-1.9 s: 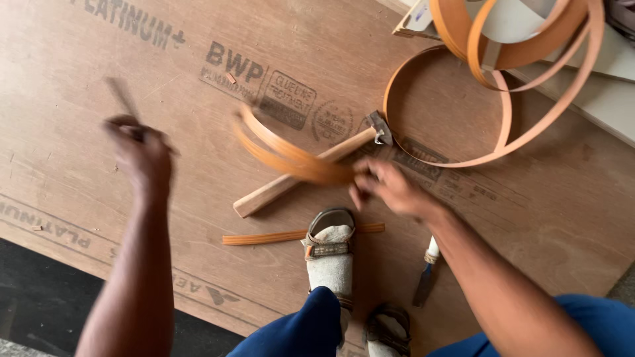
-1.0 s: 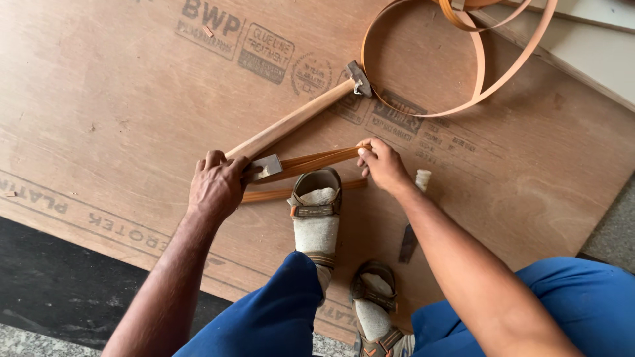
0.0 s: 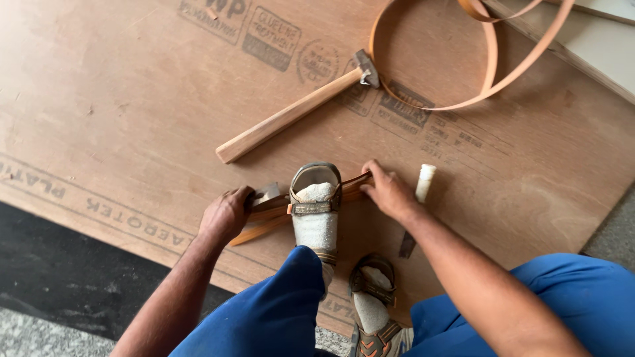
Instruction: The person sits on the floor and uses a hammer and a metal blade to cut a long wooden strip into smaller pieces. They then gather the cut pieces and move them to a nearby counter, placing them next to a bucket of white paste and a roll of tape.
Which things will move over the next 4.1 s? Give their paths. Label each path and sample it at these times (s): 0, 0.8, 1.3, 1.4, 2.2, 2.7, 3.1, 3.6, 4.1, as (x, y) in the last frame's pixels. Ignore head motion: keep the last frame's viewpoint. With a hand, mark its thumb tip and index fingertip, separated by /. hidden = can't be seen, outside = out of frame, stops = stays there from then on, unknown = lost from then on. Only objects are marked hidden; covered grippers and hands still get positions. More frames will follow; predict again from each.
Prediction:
wooden-handled hammer: (298, 112) (298, 112) (284, 95) (265, 79) (237, 71) stops
flat slotted metal blade: (260, 197) (310, 163) (265, 96) (248, 78) (346, 142) (272, 118) (275, 130) (266, 128) (266, 133)
long coiled wood-grain strip: (498, 88) (498, 88) (498, 88) (498, 88) (491, 131) (565, 124) (547, 116) (490, 127) (494, 122)
short wood-grain strip: (282, 201) (357, 143) (444, 81) (433, 81) (508, 163) (507, 141) (484, 125) (396, 144) (410, 169)
left hand: (252, 199)/(251, 195) (317, 172)/(320, 164) (269, 106)/(255, 90) (250, 92)/(234, 75) (344, 142)/(352, 134) (260, 113)/(264, 112) (262, 137)/(266, 136) (282, 140)/(285, 127) (286, 142)/(287, 132)
right hand: (364, 188)/(368, 173) (395, 99)/(379, 101) (467, 68)/(393, 94) (421, 86)/(390, 105) (422, 173)/(417, 170) (497, 156)/(493, 155) (474, 136)/(487, 116) (318, 155)/(330, 155) (345, 157)/(336, 143)

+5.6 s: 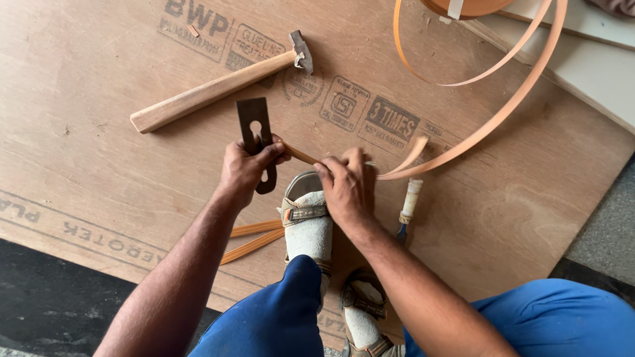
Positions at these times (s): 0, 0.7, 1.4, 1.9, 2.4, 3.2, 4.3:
flat slotted metal blade: (258, 143) (216, 146) (221, 154) (213, 153) (202, 178) (201, 180) (173, 186)
long coiled wood-grain strip: (482, 133) (487, 139) (490, 140) (493, 139) (506, 149) (510, 152) (507, 147)
short wood-grain strip: (382, 176) (318, 159) (317, 160) (312, 160) (280, 179) (278, 180) (271, 183)
left hand: (279, 145)/(280, 144) (235, 140)/(235, 141) (239, 146)/(238, 148) (233, 147)/(231, 148) (221, 171)/(220, 173) (222, 176)/(218, 178) (193, 182)/(192, 184)
right hand: (315, 169)/(325, 163) (350, 171)/(354, 172) (354, 168)/(361, 177) (367, 163)/(369, 172) (345, 183)/(359, 185) (372, 186)/(375, 190) (351, 183)/(363, 181)

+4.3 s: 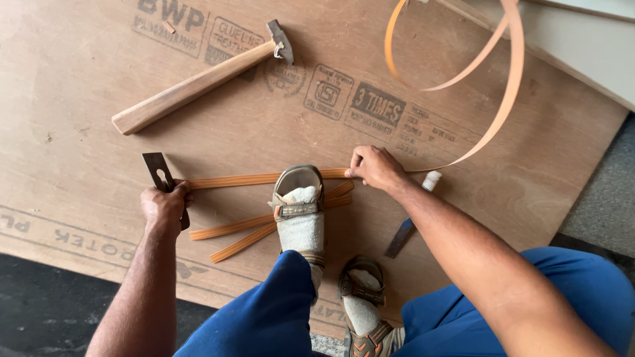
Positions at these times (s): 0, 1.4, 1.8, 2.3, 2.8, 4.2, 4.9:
wooden-handled hammer: (203, 82) (203, 82) (203, 82) (203, 82) (198, 87) (236, 117) (274, 195)
flat slotted metal blade: (166, 188) (155, 200) (239, 154) (306, 164) (383, 168) (369, 185) (356, 184)
long coiled wood-grain strip: (496, 125) (479, 123) (487, 124) stops
short wood-grain strip: (264, 178) (266, 176) (269, 162) stops
left hand: (186, 183)/(185, 185) (180, 193)/(176, 199) (240, 159)/(244, 151) (301, 158)/(304, 150) (213, 94)/(210, 67) (241, 136)/(230, 110) (280, 214)/(275, 190)
right hand: (345, 174)/(356, 170) (346, 172)/(362, 168) (326, 167)/(324, 143) (319, 168)/(301, 135) (393, 155)/(387, 166) (360, 195)/(369, 183) (346, 188)/(351, 174)

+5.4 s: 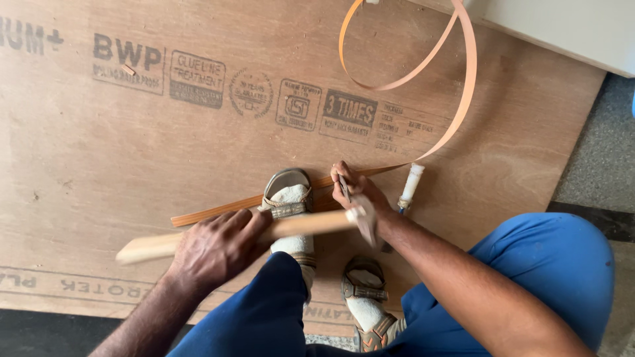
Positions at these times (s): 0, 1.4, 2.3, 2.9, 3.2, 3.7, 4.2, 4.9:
wooden-handled hammer: (253, 232) (252, 211) (266, 219) (263, 212) (266, 220) (214, 192) (208, 181) (208, 181)
flat slotted metal blade: (344, 188) (356, 184) (363, 192) (359, 188) (363, 191) (359, 184) (361, 182) (362, 180)
left hand: (266, 237)/(268, 217) (266, 217)/(254, 203) (278, 227)/(265, 205) (277, 219)/(263, 200) (283, 224)/(269, 203) (234, 185)/(215, 179) (340, 242)/(342, 200) (343, 231)/(344, 196)
right hand: (335, 175)/(334, 182) (344, 191)/(350, 183) (350, 194)/(346, 179) (347, 191)/(350, 179) (348, 193)/(348, 183) (348, 188)/(352, 178) stops

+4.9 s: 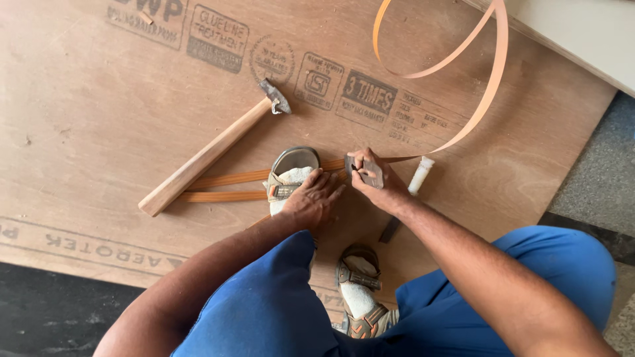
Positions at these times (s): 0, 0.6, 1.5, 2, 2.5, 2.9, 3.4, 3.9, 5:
flat slotted metal blade: (365, 171) (367, 166) (364, 160) (363, 148) (361, 148) (361, 148) (360, 148) (361, 149) (369, 172)
long coiled wood-grain strip: (482, 107) (482, 107) (482, 107) (492, 114) (492, 116) (492, 116) (491, 117) (494, 110) (498, 113)
left hand: (338, 220)/(343, 185) (337, 221)/(346, 185) (339, 218)/(344, 180) (337, 210)/(344, 183) (328, 207)/(327, 186) (330, 211)/(329, 185) (334, 207)/(329, 179) (327, 201)/(342, 183) (226, 153)/(208, 121)
right hand: (354, 174)/(358, 163) (355, 171)/(361, 162) (368, 171)/(375, 159) (353, 155)/(369, 143) (353, 157)/(369, 144) (352, 156)/(368, 144) (350, 156)/(367, 144) (352, 155)/(368, 142) (364, 177)/(369, 168)

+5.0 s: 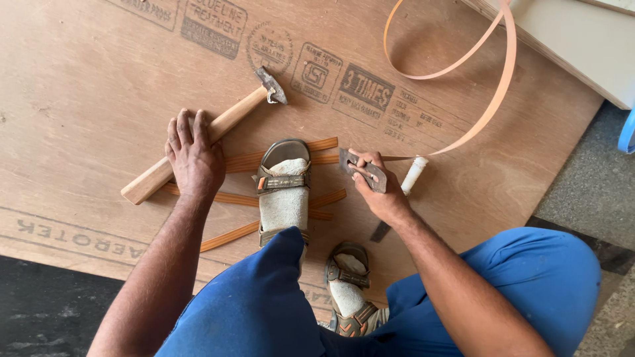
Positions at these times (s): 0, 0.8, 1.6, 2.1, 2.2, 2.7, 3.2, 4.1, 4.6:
wooden-handled hammer: (205, 137) (203, 141) (243, 208) (256, 195) (247, 165) (197, 115) (201, 113) (217, 116) (236, 218)
flat slotted metal blade: (362, 170) (359, 166) (345, 169) (348, 167) (356, 166) (359, 199) (356, 187) (351, 186) (345, 184)
left hand: (217, 145)/(199, 110) (219, 146)/(208, 123) (265, 215)/(260, 189) (260, 200)/(254, 179) (252, 176)/(240, 159) (213, 119)/(194, 98) (216, 117)/(199, 97) (226, 126)/(212, 113) (257, 226)/(249, 205)
right hand: (357, 175)/(362, 166) (352, 169)/(355, 158) (338, 161)/(334, 171) (338, 168)/(336, 161) (346, 173)/(346, 165) (354, 207)/(354, 202) (347, 192)/(351, 174) (342, 187)/(344, 167) (338, 177)/(337, 179)

